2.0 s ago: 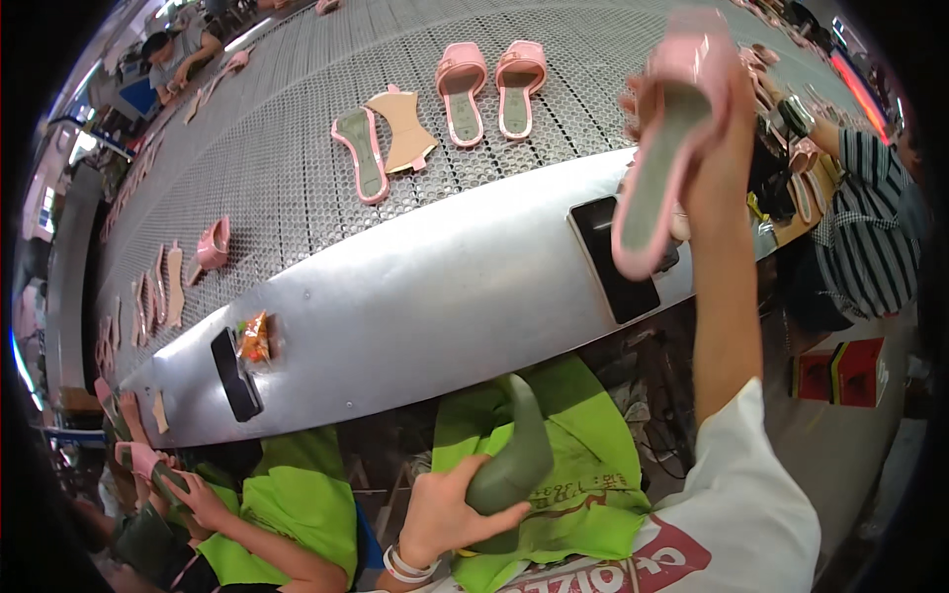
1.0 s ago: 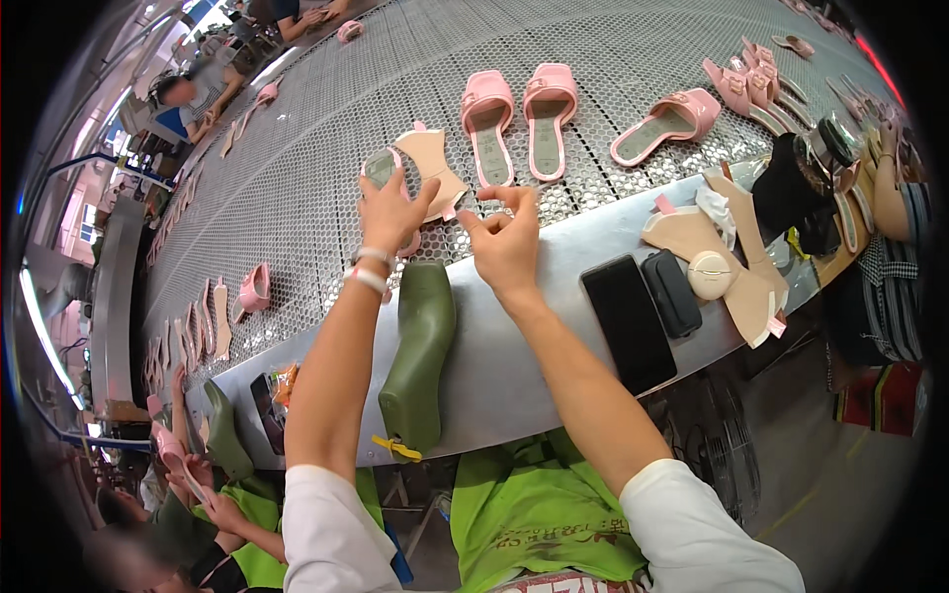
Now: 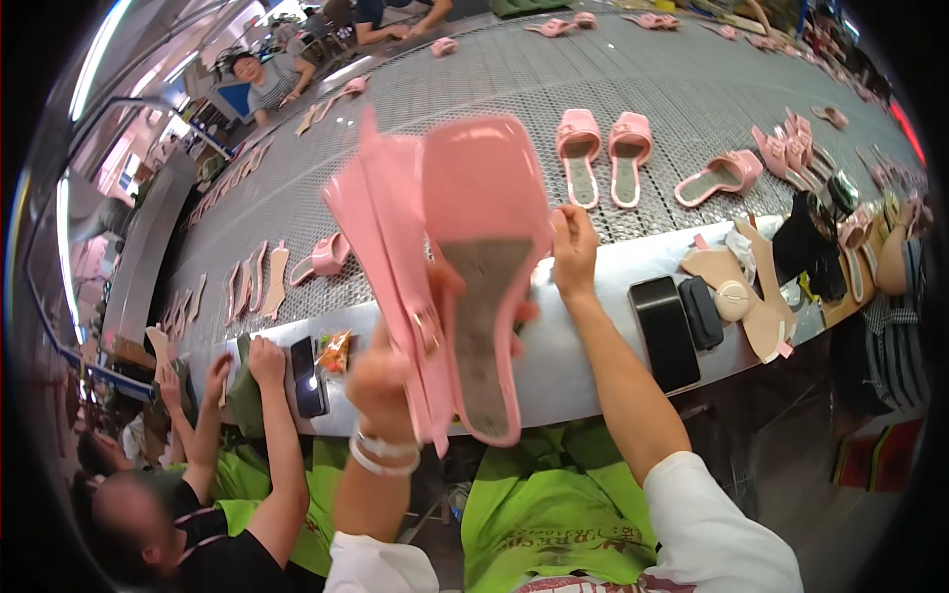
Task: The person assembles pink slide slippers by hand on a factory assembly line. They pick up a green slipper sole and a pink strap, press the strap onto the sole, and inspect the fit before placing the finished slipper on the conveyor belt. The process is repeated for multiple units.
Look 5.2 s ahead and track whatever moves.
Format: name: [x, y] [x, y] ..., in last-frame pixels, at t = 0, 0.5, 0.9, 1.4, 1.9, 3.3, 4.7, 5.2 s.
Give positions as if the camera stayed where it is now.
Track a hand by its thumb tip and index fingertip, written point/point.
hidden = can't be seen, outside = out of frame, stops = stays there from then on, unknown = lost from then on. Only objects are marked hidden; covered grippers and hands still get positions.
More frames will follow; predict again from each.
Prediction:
green shoe last: [482, 340] [482, 340] [482, 340] [476, 335] [545, 484] [511, 536] stops
pink-edged green sole: [483, 274] [524, 410] [589, 416] [557, 407] [555, 413] [512, 443] stops
pink buckle strap with beige lining: [389, 274] [546, 429] [495, 431] [439, 343] [466, 467] [495, 493] stops
left hand: [414, 367]/[462, 279] [533, 516]/[528, 448] [466, 497]/[454, 448] [454, 401]/[431, 374] [480, 513]/[479, 487] [465, 517]/[457, 493] [447, 471]/[452, 468] [444, 466]/[453, 465]
right hand: [556, 213]/[550, 216] [534, 476]/[526, 421] [532, 475]/[532, 424] [544, 434]/[546, 383] [533, 490]/[509, 462] [501, 509]/[500, 481] [535, 465]/[533, 466] [523, 460]/[519, 451]

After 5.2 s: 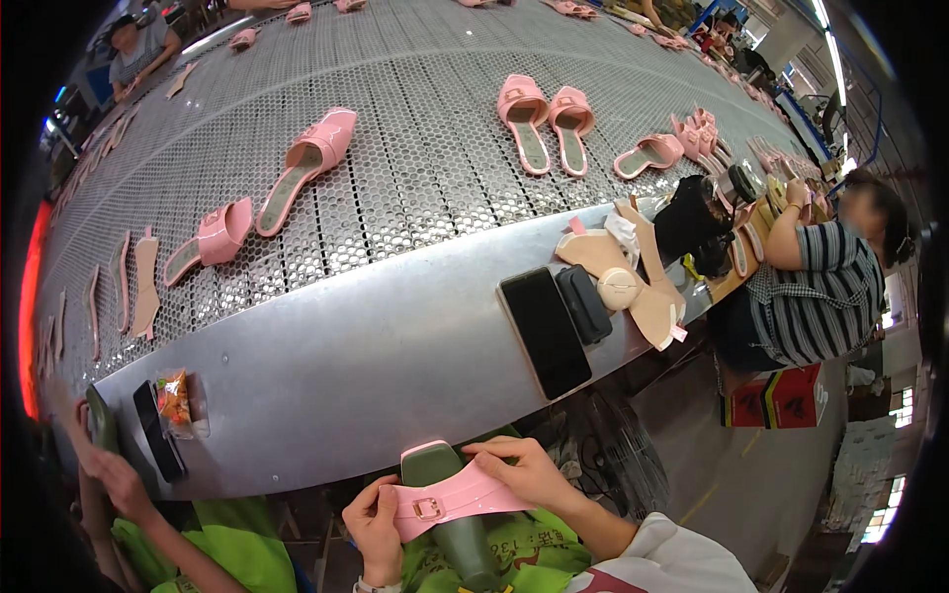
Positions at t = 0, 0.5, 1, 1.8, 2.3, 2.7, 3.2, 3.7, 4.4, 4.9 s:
green shoe last: [460, 531] [460, 531] [460, 531] [460, 531] [460, 531] [460, 531] [460, 531] [460, 531] [443, 543] [426, 549]
pink-edged green sole: [426, 446] [426, 446] [426, 446] [426, 446] [426, 446] [426, 446] [426, 446] [426, 446] [413, 446] [398, 452]
pink buckle strap with beige lining: [449, 501] [454, 496] [448, 496] [427, 503] [408, 519] [408, 519] [398, 549] [398, 553] [386, 526] [369, 528]
left hand: [388, 485]/[394, 480] [401, 482]/[410, 474] [396, 482]/[410, 475] [378, 488]/[392, 485] [349, 511]/[358, 507] [347, 509]/[358, 506] [343, 536]/[351, 532] [334, 537]/[339, 528] [336, 508]/[349, 500] [323, 510]/[337, 501]
right hand: [478, 458]/[466, 449] [476, 454]/[464, 454] [474, 449]/[463, 455] [455, 459]/[445, 463] unknown

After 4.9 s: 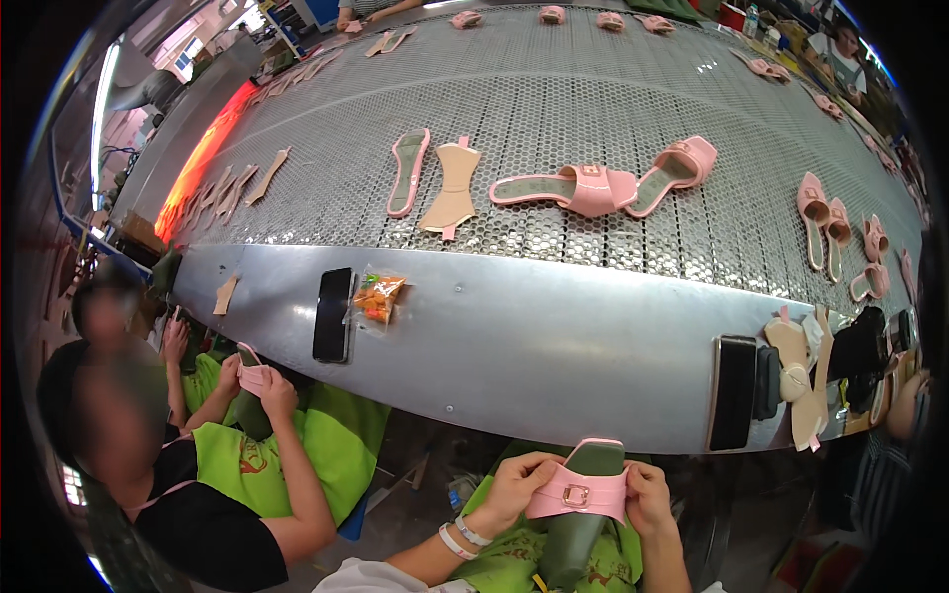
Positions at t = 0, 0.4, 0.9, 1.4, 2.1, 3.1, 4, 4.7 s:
green shoe last: [572, 534] [571, 529] [559, 554] [611, 569] [576, 578] [589, 566] [597, 571] [582, 582]
pink-edged green sole: [599, 442] [602, 440] [590, 468] [664, 497] [620, 502] [617, 498] [614, 520] [594, 545]
pink buckle strap with beige lining: [580, 495] [570, 496] [563, 518] [589, 541] [594, 540] [605, 534] [610, 524] [621, 531]
left hand: [554, 465]/[565, 463] [538, 462]/[545, 465] [532, 475]/[536, 484] [557, 488]/[556, 498] [577, 485]/[582, 496] [600, 506]/[596, 504] [573, 538]/[583, 527] [590, 530]/[596, 527]
right hand: [629, 466]/[612, 465] [616, 464]/[605, 470] [609, 489]/[601, 495] [630, 508]/[623, 511] [619, 524]/[618, 515] [642, 502]/[651, 498] [647, 506]/[628, 491] [667, 522]/[655, 508]

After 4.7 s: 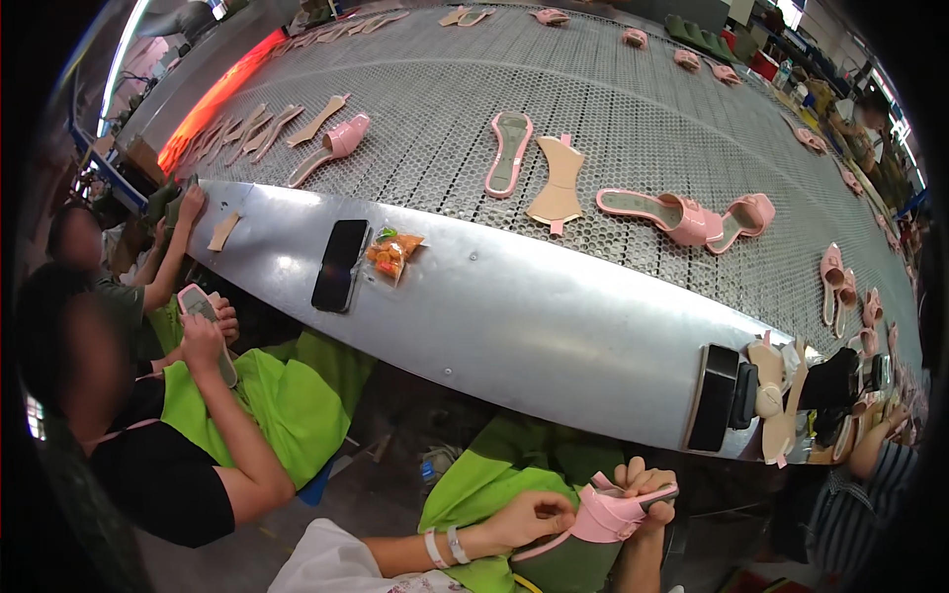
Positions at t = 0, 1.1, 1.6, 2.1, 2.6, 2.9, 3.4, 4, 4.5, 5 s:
green shoe last: [571, 560] [505, 556] [531, 534] hidden hidden hidden hidden hidden [549, 486] [486, 413]
pink-edged green sole: [593, 516] [486, 506] [552, 504] [562, 504] [562, 507] [557, 507] [552, 508] [549, 516] [592, 466] [456, 130]
pink buckle strap with beige lining: [605, 516] [464, 523] [519, 501] [551, 511] [558, 504] [554, 495] [556, 502] [546, 513] [582, 466] [488, 136]
left hand: [573, 514]/[577, 513] [490, 527]/[530, 493] [517, 467]/[542, 452] [547, 472]/[561, 457] [548, 479]/[562, 457] [547, 486]/[549, 456] [545, 499]/[544, 453] [543, 541]/[544, 460] [563, 522]/[563, 465] [478, 472]/[455, 415]
right hand: [653, 506]/[641, 493] [529, 521]/[536, 500] [544, 535]/[571, 492] [595, 494]/[587, 466] [590, 500]/[584, 469] [581, 505]/[582, 471] [573, 518]/[576, 478] [545, 545]/[583, 485] [566, 486]/[606, 432] [563, 121]/[595, 132]

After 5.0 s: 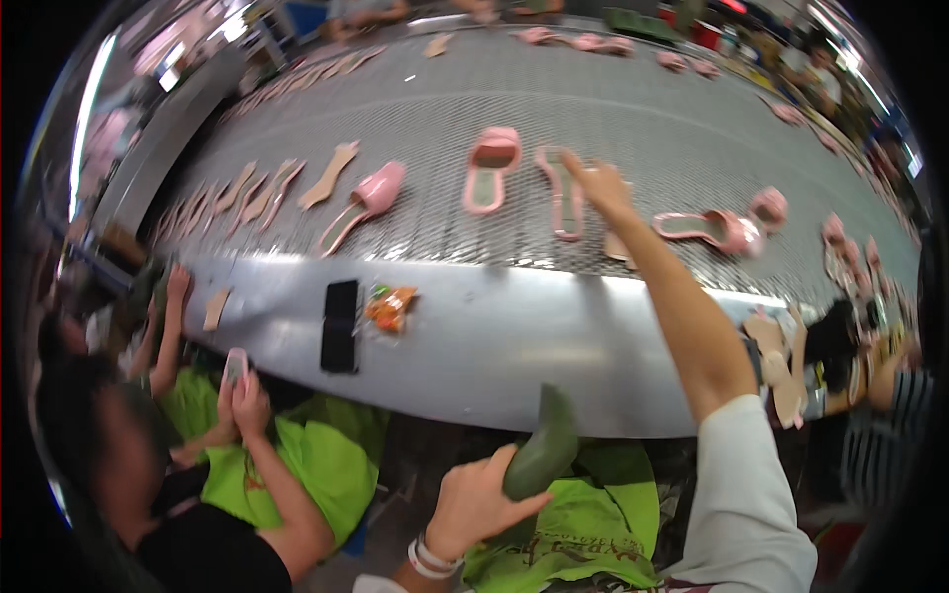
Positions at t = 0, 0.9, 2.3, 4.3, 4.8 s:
green shoe last: [543, 445] [564, 357] [580, 491] [568, 520] [555, 520]
pink-edged green sole: [564, 193] [701, 413] [580, 438] [565, 448] [560, 449]
pink buckle strap with beige lining: [618, 234] [631, 411] [517, 465] [560, 499] [552, 497]
left hand: [547, 495]/[515, 452] [650, 451]/[661, 413] [553, 482]/[542, 452] [528, 471]/[537, 468] [519, 469]/[529, 467]
right hand: [557, 161]/[584, 162] [676, 481]/[658, 430] [587, 502]/[546, 496] [597, 467]/[584, 464] [590, 465]/[582, 466]

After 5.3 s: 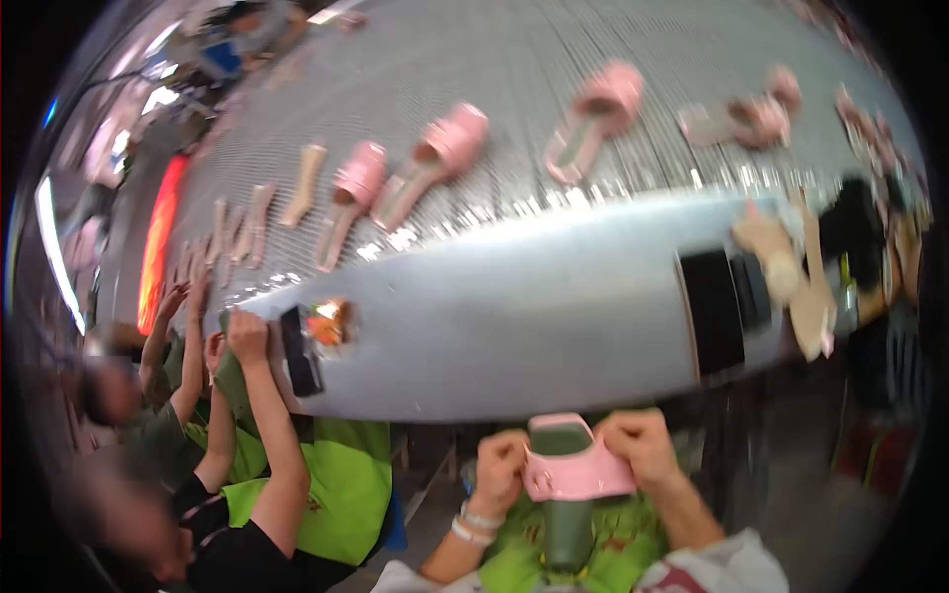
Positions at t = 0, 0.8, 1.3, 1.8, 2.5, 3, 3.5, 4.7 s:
green shoe last: [568, 519] [562, 555] [583, 543] [574, 568] [584, 543] [598, 551] [530, 539] hidden
pink-edged green sole: [558, 420] [546, 471] [613, 459] [595, 499] [618, 467] [613, 502] [505, 456] [553, 492]
pink buckle strap with beige lining: [574, 473] [572, 515] [589, 504] [563, 536] [595, 495] [626, 498] [539, 488] [528, 494]
left hand: [523, 448]/[529, 451] [542, 462]/[539, 473] [571, 478]/[569, 478] [574, 515]/[563, 515] [565, 520]/[573, 512] [599, 506]/[609, 504] [544, 537]/[557, 470] [505, 467]/[543, 440]
right hand: [600, 434]/[592, 438] [579, 503]/[594, 487] [613, 465]/[625, 446] [587, 508]/[606, 482] [638, 479]/[616, 452] [670, 476]/[655, 458] [521, 480]/[525, 437] [580, 507]/[580, 458]

